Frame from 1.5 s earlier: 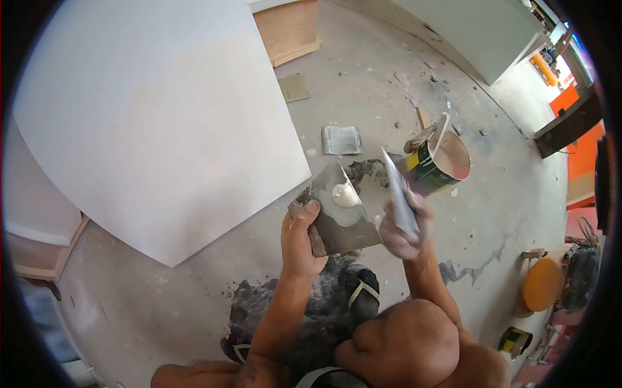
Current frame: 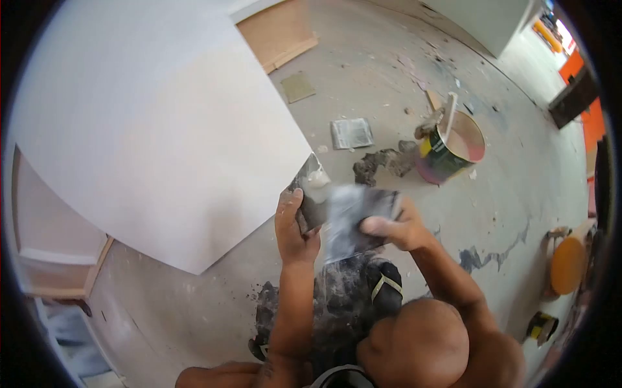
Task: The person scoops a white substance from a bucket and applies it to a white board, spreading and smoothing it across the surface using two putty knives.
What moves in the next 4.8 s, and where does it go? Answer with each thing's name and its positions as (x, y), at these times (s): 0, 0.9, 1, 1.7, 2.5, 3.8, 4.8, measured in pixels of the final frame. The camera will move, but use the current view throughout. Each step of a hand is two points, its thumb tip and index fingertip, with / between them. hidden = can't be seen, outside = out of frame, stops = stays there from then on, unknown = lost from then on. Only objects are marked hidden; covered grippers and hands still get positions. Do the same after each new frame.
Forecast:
putty-crusted metal putty knife: (311, 190) (321, 196) (325, 197) (372, 230) (425, 179) (365, 204) (293, 204)
wide dark metal putty knife: (360, 221) (373, 195) (375, 193) (428, 165) (486, 176) (510, 165) hidden
green and yellow putty can with stick: (451, 147) (451, 147) (451, 147) (451, 147) (451, 147) (451, 147) (369, 196)
left hand: (297, 192)/(305, 193) (331, 213)/(332, 197) (334, 216)/(339, 204) (364, 227)/(369, 229) (412, 173)/(421, 164) (350, 201)/(352, 198) (272, 204)/(282, 196)
right hand: (359, 226)/(351, 209) (376, 198)/(372, 186) (377, 198)/(372, 188) (430, 178)/(427, 161) (479, 196)/(482, 163) (514, 169)/(511, 172) (346, 45)/(335, 46)

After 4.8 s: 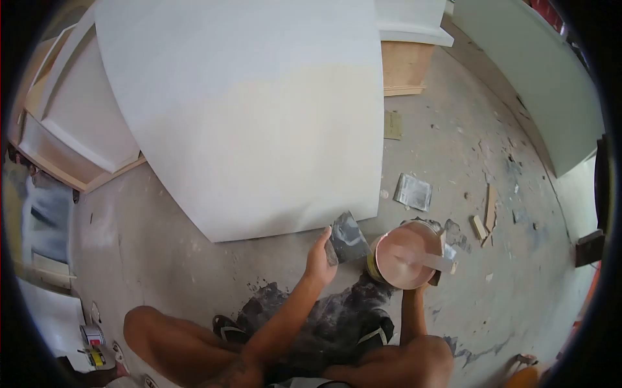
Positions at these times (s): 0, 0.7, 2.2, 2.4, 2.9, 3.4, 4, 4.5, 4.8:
putty-crusted metal putty knife: (346, 239) (268, 315) (152, 114) (134, 105) (130, 91) stops
wide dark metal putty knife: hidden outside (438, 233) (436, 242) (449, 252) (426, 252) (427, 256) (484, 302) (411, 275)
green and yellow putty can with stick: (403, 257) (389, 261) stops
left hand: (329, 229)/(340, 226) (258, 305)/(268, 305) (133, 102)/(155, 90) (117, 98)/(133, 81) (121, 85)/(137, 75) stops
right hand: (456, 121)/(445, 114) (428, 331)/(438, 292) (445, 250)/(435, 239) (432, 255)/(435, 248) (452, 266)/(440, 260) (441, 267)/(431, 260) (441, 273)/(431, 264) (472, 300)/(445, 301) (405, 283)/(411, 282)

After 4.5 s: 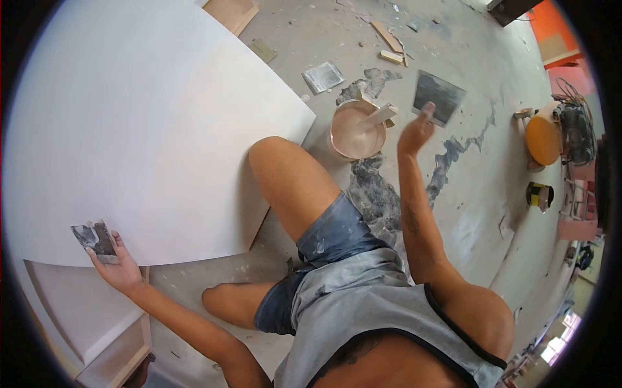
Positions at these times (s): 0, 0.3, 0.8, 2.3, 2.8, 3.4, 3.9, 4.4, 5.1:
putty-crusted metal putty knife: (95, 242) (96, 240) (183, 256) (376, 129) (366, 148) (164, 287) (145, 312) (121, 334) (177, 306)
wide dark metal putty knife: (437, 98) (373, 125) hidden (420, 145) (414, 156) (222, 286) (151, 282) (134, 311) (37, 284)
left hand: (89, 247)/(86, 230) (89, 247)/(85, 230) (165, 266)/(169, 250) (344, 103)/(376, 102) (313, 129)/(345, 114) (142, 285)/(147, 266) (126, 309)/(126, 292) (134, 337)/(107, 328) (191, 311)/(167, 296)
right hand: (428, 103)/(412, 119) (374, 133)/(378, 130) (344, 137)/(348, 135) (403, 155)/(406, 147) (401, 166)/(402, 131) (221, 284)/(199, 275) (167, 284)/(138, 287) (127, 308)/(128, 301) (41, 283)/(34, 280)

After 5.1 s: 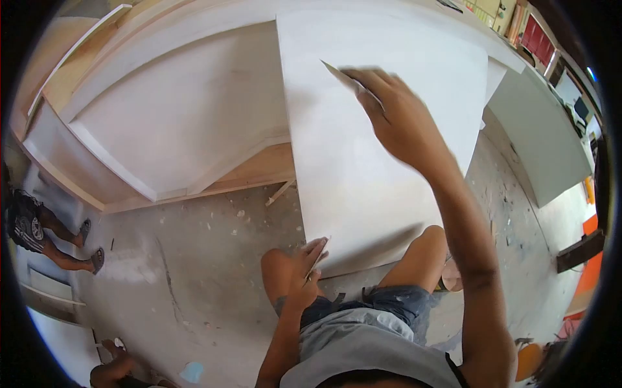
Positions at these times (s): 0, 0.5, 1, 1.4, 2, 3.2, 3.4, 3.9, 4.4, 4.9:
putty-crusted metal putty knife: (316, 258) (303, 269) (304, 265) (303, 263) (302, 261) (292, 255) (302, 248) (282, 270) (265, 279) (314, 256)
wide dark metal putty knife: (350, 83) (302, 55) (296, 40) (293, 36) (286, 59) (327, 215) (326, 240) (266, 204) (294, 226) (333, 256)
left hand: (318, 272)/(326, 245) (303, 285)/(304, 262) (303, 282)/(304, 261) (301, 280)/(304, 260) (302, 274)/(304, 256) (279, 258)/(287, 246) (285, 248)/(299, 240) (250, 270)/(267, 258) (241, 281)/(253, 267) (281, 250)/(305, 238)
right hand: (368, 98)/(355, 80) (322, 54)/(307, 43) (315, 43)/(302, 32) (310, 43)/(296, 31) (303, 66)/(290, 53) (328, 227)/(318, 209) (328, 255)/(311, 236) (290, 199)/(275, 198) (307, 212)/(308, 213) (339, 264)/(324, 264)

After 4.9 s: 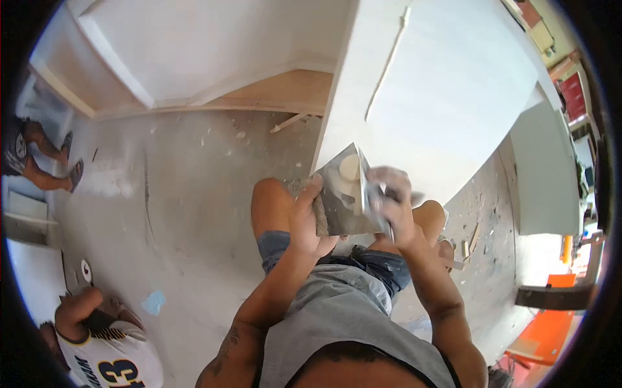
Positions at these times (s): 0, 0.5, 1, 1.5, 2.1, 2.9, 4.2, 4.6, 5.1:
putty-crusted metal putty knife: (344, 194) (379, 162) (354, 185) (329, 192) (330, 190) (315, 177) (382, 151) (376, 173) (329, 193)
wide dark metal putty knife: (375, 199) (396, 179) outside outside outside (372, 109) (438, 164) (482, 80) (450, 5)
left hand: (305, 178)/(337, 170) (368, 186)/(391, 157) (335, 208)/(365, 185) (317, 207)/(338, 184) (323, 202)/(337, 181) (307, 194)/(311, 161) (377, 171)/(378, 134) (353, 188)/(380, 173) (327, 202)/(336, 184)
right hand: (374, 211)/(368, 205) (411, 176)/(396, 171) outside outside outside (382, 125)/(372, 99) (443, 177)/(435, 166) (483, 93)/(475, 77) (469, 23)/(460, 3)

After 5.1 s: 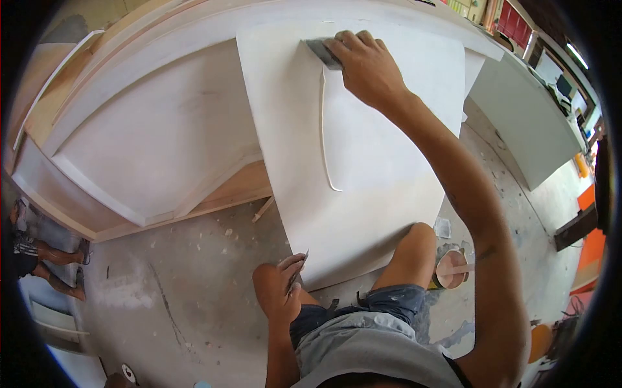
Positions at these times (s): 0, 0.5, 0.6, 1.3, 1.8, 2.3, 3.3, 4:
putty-crusted metal putty knife: (296, 273) (297, 272) (298, 271) (305, 262) (317, 257) (346, 254) (317, 258) (315, 263)
wide dark metal putty knife: (325, 51) (330, 40) (327, 31) (331, 180) (359, 209) (365, 234) (349, 36) (358, 36)
left hand: (298, 280)/(300, 263) (301, 280)/(302, 260) (302, 281)/(303, 260) (304, 273)/(303, 252) (301, 260)/(309, 246) (315, 244)/(334, 233) (316, 271)/(321, 250) (317, 277)/(317, 250)
right hand: (351, 57)/(334, 42) (352, 44)/(333, 31) (353, 41)/(334, 27) (340, 192)/(325, 175) (368, 221)/(356, 207) (366, 246)/(362, 225) (375, 48)/(357, 31) (378, 44)/(358, 28)

